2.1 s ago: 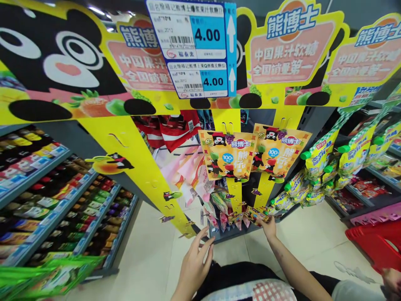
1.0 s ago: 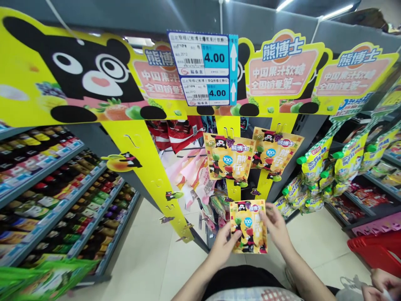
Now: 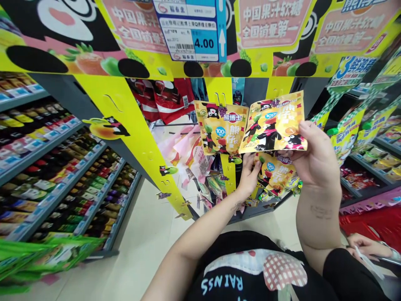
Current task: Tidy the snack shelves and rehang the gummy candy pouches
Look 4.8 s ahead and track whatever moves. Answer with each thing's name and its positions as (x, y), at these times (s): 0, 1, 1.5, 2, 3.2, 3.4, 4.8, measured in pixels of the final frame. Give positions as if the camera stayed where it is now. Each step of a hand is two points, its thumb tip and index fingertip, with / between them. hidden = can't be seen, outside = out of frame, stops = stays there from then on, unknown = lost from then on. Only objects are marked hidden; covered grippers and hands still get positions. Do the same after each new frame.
yellow-orange gummy candy pouch: (274, 174) (279, 191) (280, 176) (281, 173) (279, 184) (277, 184) (265, 170)
yellow-orange gummy candy pouch: (274, 125) (264, 139) (264, 135) (265, 135) (298, 144) (295, 149) (292, 171)
left hand: (261, 161)/(263, 159) (256, 174)/(257, 179) (254, 165)/(255, 164) (257, 167)/(248, 164) (262, 164)/(268, 163) (264, 163)/(271, 161) (259, 166)/(253, 161)
right hand: (298, 125)/(296, 138) (278, 153)/(277, 141) (282, 158)/(290, 145) (285, 160)/(280, 151) (293, 151)/(286, 138) (298, 154)/(288, 143) (286, 167)/(281, 159)

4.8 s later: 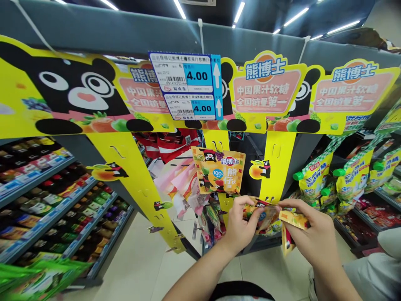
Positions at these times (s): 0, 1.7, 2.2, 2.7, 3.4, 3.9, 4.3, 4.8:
yellow-orange gummy candy pouch: (263, 216) (260, 204) (258, 194) stops
yellow-orange gummy candy pouch: (292, 226) (306, 213) (282, 221) (276, 223) (275, 170) (271, 173) (270, 175) (267, 166)
left hand: (257, 209)/(251, 204) (252, 210)/(251, 193) (272, 221)/(269, 214) (251, 209)/(243, 198) (269, 179)/(258, 153) (274, 180)/(265, 154) (271, 188)/(265, 161) (214, 234)/(223, 226)
right hand: (287, 216)/(280, 206) (313, 202)/(300, 195) (298, 201)/(289, 196) (309, 159)/(299, 153) (283, 141)/(286, 135) (281, 140)/(294, 140) (283, 150)/(293, 144) (276, 241)/(287, 234)

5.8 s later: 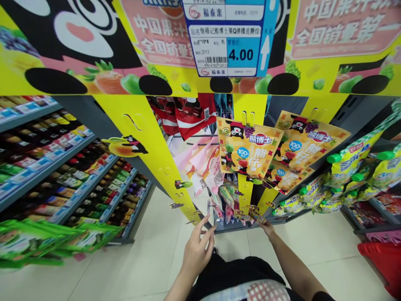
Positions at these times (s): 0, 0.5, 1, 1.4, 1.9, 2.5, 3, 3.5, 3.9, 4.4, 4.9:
yellow-orange gummy candy pouch: (247, 150) (247, 150) (247, 150) (247, 150) (247, 150) (235, 160) (238, 162) (245, 164) (246, 159) (241, 146) hidden
yellow-orange gummy candy pouch: (257, 217) (265, 222) (265, 220) (225, 216) hidden (252, 203) (259, 212) (262, 211) (263, 216) (247, 229) (240, 204)
left hand: (209, 234)/(216, 227) (208, 231)/(214, 225) (221, 227)/(227, 222) (244, 246)/(247, 232) (215, 215)/(221, 212) (224, 187)/(226, 182) (221, 189)/(220, 183) (226, 191)/(225, 187) (235, 193)/(230, 180) (231, 179)/(216, 153) (226, 177)/(225, 165)
right hand: (262, 218)/(262, 220) (271, 225)/(270, 230) (274, 230)/(273, 240) (266, 233)/(263, 236) (249, 187)/(255, 193) (230, 221)/(235, 207) (253, 179)/(259, 172) (266, 181)/(265, 173) (255, 181)/(262, 170) (255, 178)/(266, 171) (251, 174)/(262, 166)

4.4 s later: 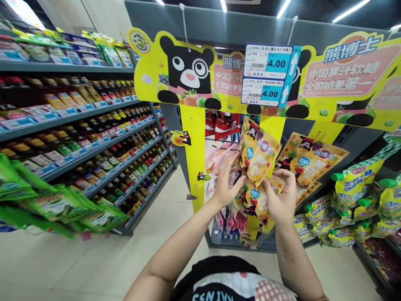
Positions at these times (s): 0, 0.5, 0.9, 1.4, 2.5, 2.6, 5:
yellow-orange gummy candy pouch: (258, 151) hidden hidden hidden hidden hidden (246, 256)
yellow-orange gummy candy pouch: (258, 201) (250, 186) (236, 177) (231, 177) (231, 170) (232, 170) (237, 166)
left hand: (244, 177)/(237, 155) (240, 176)/(240, 166) (249, 171)/(245, 171) (252, 174)/(246, 177) (245, 171)/(245, 174) (247, 171)/(247, 174) (248, 232)/(240, 238)
right hand: (265, 179)/(274, 176) (262, 175)/(271, 171) (257, 175)/(261, 171) (259, 174)/(271, 170) (261, 183)/(270, 178) (266, 182)/(273, 187) (257, 256)/(256, 261)

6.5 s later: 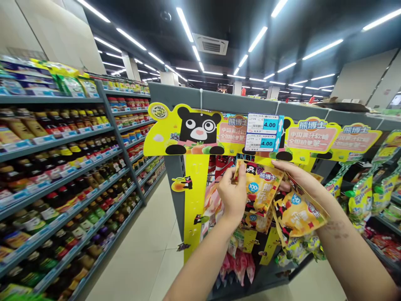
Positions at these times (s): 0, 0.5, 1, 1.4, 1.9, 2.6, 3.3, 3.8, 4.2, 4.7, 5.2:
yellow-orange gummy candy pouch: (298, 213) (298, 209) (290, 205) (303, 209) (304, 210) (308, 217) (304, 217) (300, 216) (309, 242) (325, 287) (280, 263)
yellow-orange gummy candy pouch: (258, 187) (259, 186) (259, 183) (261, 190) (264, 193) (266, 191) (265, 195) (262, 192) stops
left hand: (243, 167)/(243, 176) (245, 167)/(242, 167) (241, 169)/(239, 169) (255, 181)/(252, 175) (261, 178)/(258, 166) (264, 176)/(261, 163) (264, 185)/(261, 173) (261, 181)/(260, 169) (258, 199)/(256, 181) outside/(313, 263) (273, 279)/(274, 268)
right hand: (271, 162)/(272, 176) (264, 169)/(262, 166) (267, 160)/(267, 169) (267, 161)/(270, 172) (268, 167)/(274, 173) (270, 167)/(268, 170) (272, 169)/(270, 170) (270, 171)/(266, 172) (285, 181)/(280, 173) (354, 235)/(337, 248) (312, 234)/(311, 228)

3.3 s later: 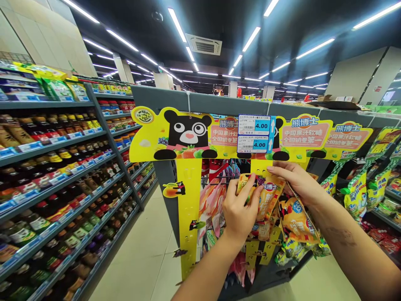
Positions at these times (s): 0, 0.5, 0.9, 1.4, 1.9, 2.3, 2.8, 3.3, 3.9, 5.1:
yellow-orange gummy candy pouch: (298, 219) (294, 218) (303, 244) (322, 288) (277, 265) (247, 289) (227, 292) (239, 282) stops
left hand: (258, 187)/(255, 175) (256, 183)/(254, 171) (253, 202)/(250, 183) outside/(310, 264) (270, 283)/(271, 271) (241, 297)/(230, 299) (228, 294)/(226, 291) (236, 265)/(237, 267) (238, 266)/(237, 267) (239, 268)/(237, 268)
right hand: (265, 171)/(264, 171) (263, 173)/(260, 174) (279, 182)/(274, 174) (349, 234)/(333, 248) (308, 234)/(307, 228) (272, 219)/(275, 209) (249, 238)/(250, 243) (247, 257)/(241, 258) (246, 261)/(240, 259) (245, 264)/(242, 257)

